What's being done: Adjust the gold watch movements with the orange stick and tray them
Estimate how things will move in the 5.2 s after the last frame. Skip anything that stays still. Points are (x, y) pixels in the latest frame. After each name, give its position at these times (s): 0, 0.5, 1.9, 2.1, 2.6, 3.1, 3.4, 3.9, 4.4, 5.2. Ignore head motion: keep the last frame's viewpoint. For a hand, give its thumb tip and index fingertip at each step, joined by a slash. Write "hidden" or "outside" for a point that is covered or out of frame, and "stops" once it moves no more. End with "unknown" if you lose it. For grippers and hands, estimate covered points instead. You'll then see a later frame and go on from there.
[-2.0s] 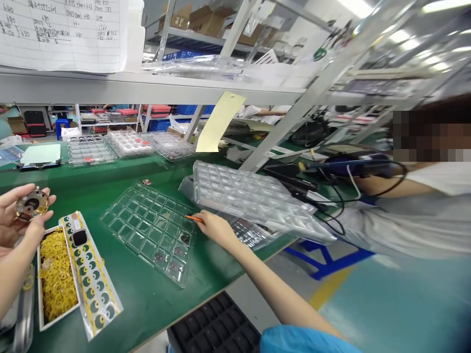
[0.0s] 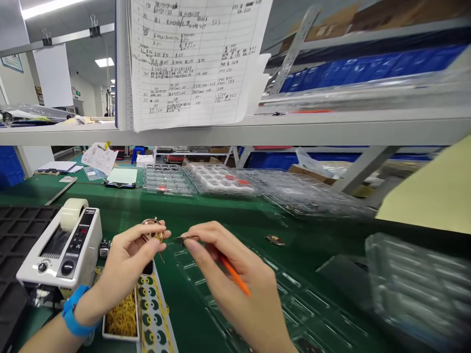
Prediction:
orange stick: (233, 273) (230, 250) (194, 247) (182, 259) (233, 310) (204, 290) (201, 289) (203, 290) (213, 303) (207, 275)
gold watch case: (153, 230) (171, 242) (161, 245) (158, 243) (153, 244) (158, 253) (157, 254) (156, 255) (157, 251) (153, 250)
left hand: (165, 240)/(170, 231) (168, 254)/(176, 225) (166, 240)/(164, 237) (157, 243)/(166, 251) (161, 245)/(157, 251) (164, 253)/(166, 240) (161, 253)/(168, 243) (160, 254)/(169, 243) (160, 247)/(157, 247) (170, 253)/(161, 255)
right hand: (186, 239)/(181, 249) (178, 239)/(180, 252) (171, 237)/(172, 248) (173, 241)/(171, 250) (169, 277)/(164, 279) (173, 248)/(168, 248) (171, 249)/(166, 249) (171, 252)/(165, 252) (181, 250)/(180, 252) (171, 246)/(181, 274)

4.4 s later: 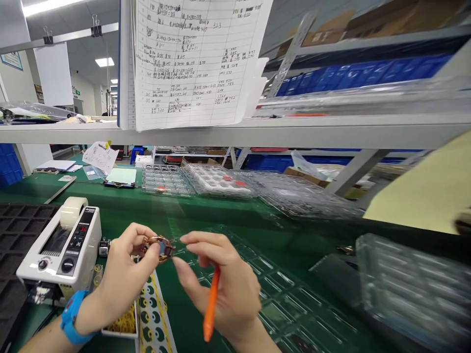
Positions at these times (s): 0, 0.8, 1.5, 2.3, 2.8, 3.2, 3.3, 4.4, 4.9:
orange stick: (213, 298) (206, 272) (196, 264) (200, 256) (203, 251) (206, 249) (206, 249) (192, 254) (153, 231)
gold watch case: (158, 249) (153, 248) (163, 243) (161, 242) (159, 242) (164, 250) (165, 251) (158, 260) (145, 242)
left hand: (160, 245)/(158, 245) (171, 250)/(161, 252) (152, 244)/(163, 232) (49, 290)/(49, 309) (121, 261)/(113, 284) (158, 249)/(151, 268) (158, 249)/(152, 269) (181, 286)/(183, 257) (94, 273)/(88, 234)
right hand: (181, 248)/(181, 249) (171, 244)/(181, 271) (159, 246)/(165, 270) unknown

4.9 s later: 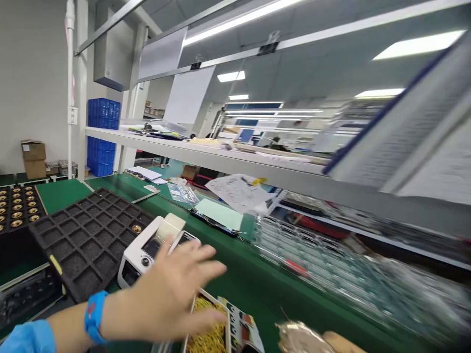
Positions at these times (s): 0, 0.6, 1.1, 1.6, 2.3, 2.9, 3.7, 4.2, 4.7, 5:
orange stick: (334, 339) (259, 286) outside hidden hidden outside hidden hidden outside outside
gold watch case: (277, 328) (244, 296) (293, 320) stops
gold watch case: (136, 228) (155, 211) (170, 198) hidden outside outside outside outside (352, 305) (380, 307)
left hand: (228, 321)/(230, 271) (145, 228)/(144, 223) (174, 197)/(177, 192) outside (417, 348)/(386, 301) outside/(404, 329) outside outside (319, 312)/(327, 277) (327, 308)/(343, 271)

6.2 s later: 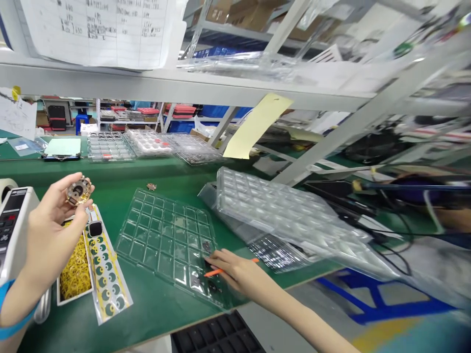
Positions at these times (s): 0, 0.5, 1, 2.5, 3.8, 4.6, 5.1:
orange stick: (228, 268) (153, 198) (129, 197) (111, 199) (128, 230) (129, 224) (126, 227)
gold watch case: (79, 191) (96, 204) (90, 205) (94, 203) (89, 216) stops
small dark watch component: hidden (114, 202) (92, 208) hidden hidden hidden hidden
left hand: (90, 205)/(82, 176) (106, 212)/(109, 201) (98, 219)/(101, 190) (94, 202)/(101, 199) (96, 215)/(103, 204) (100, 209)/(102, 202) (95, 212)/(101, 203)
right hand: (218, 263)/(205, 265) (122, 198)/(123, 211) (100, 201)/(101, 213) (101, 198)/(99, 205) (102, 209)/(95, 212) (106, 201)/(97, 207) (102, 204)/(95, 209)

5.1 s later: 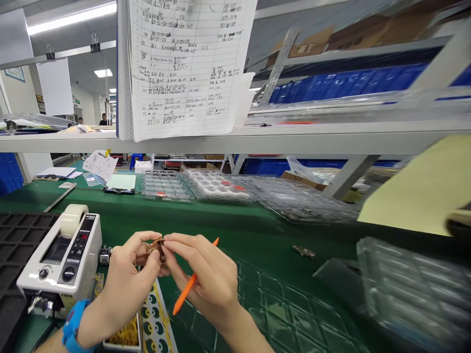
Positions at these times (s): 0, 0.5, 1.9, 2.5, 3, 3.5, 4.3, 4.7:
orange stick: (194, 277) (195, 281) (198, 280) (194, 257) (213, 267) (232, 278) (224, 274) (225, 277)
gold watch case: (155, 251) (154, 252) (151, 252) (155, 247) (169, 242) (183, 238) (168, 259) (168, 260)
left hand: (160, 250)/(165, 243) (159, 253)/(167, 244) (164, 256)/(154, 258) (151, 242)/(161, 240) (60, 310)/(81, 323) (69, 308)/(65, 323) (160, 251)/(154, 272) (162, 255)/(154, 276)
right hand: (169, 245)/(163, 248) (167, 250)/(162, 248) (162, 250)/(171, 272) (159, 240)/(167, 267) unknown

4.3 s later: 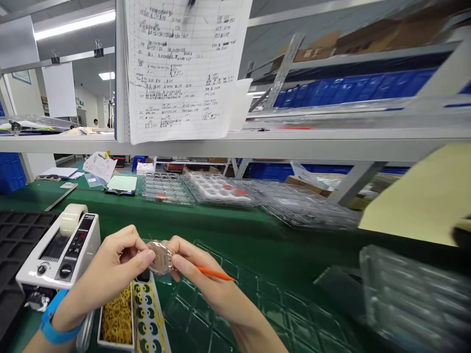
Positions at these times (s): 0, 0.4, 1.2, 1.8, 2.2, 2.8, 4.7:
orange stick: (212, 273) (213, 275) (213, 274) (201, 271) (181, 239) (139, 224) hidden
gold watch case: (160, 257) (161, 259) (160, 254) (149, 265) (162, 225) hidden hidden
black compartment tray: (13, 255) (13, 255) (13, 255) (13, 255) (13, 255) outside hidden
left hand: (153, 250)/(146, 269) (155, 253)/(146, 273) (125, 234)/(124, 246) (172, 286)/(175, 261) (129, 256)/(129, 229) outside unknown
right hand: (174, 254)/(174, 272) (172, 254)/(173, 274) (174, 252)/(173, 269) (162, 258)/(147, 264) (161, 220)/(150, 229) (134, 232)/(139, 229) unknown

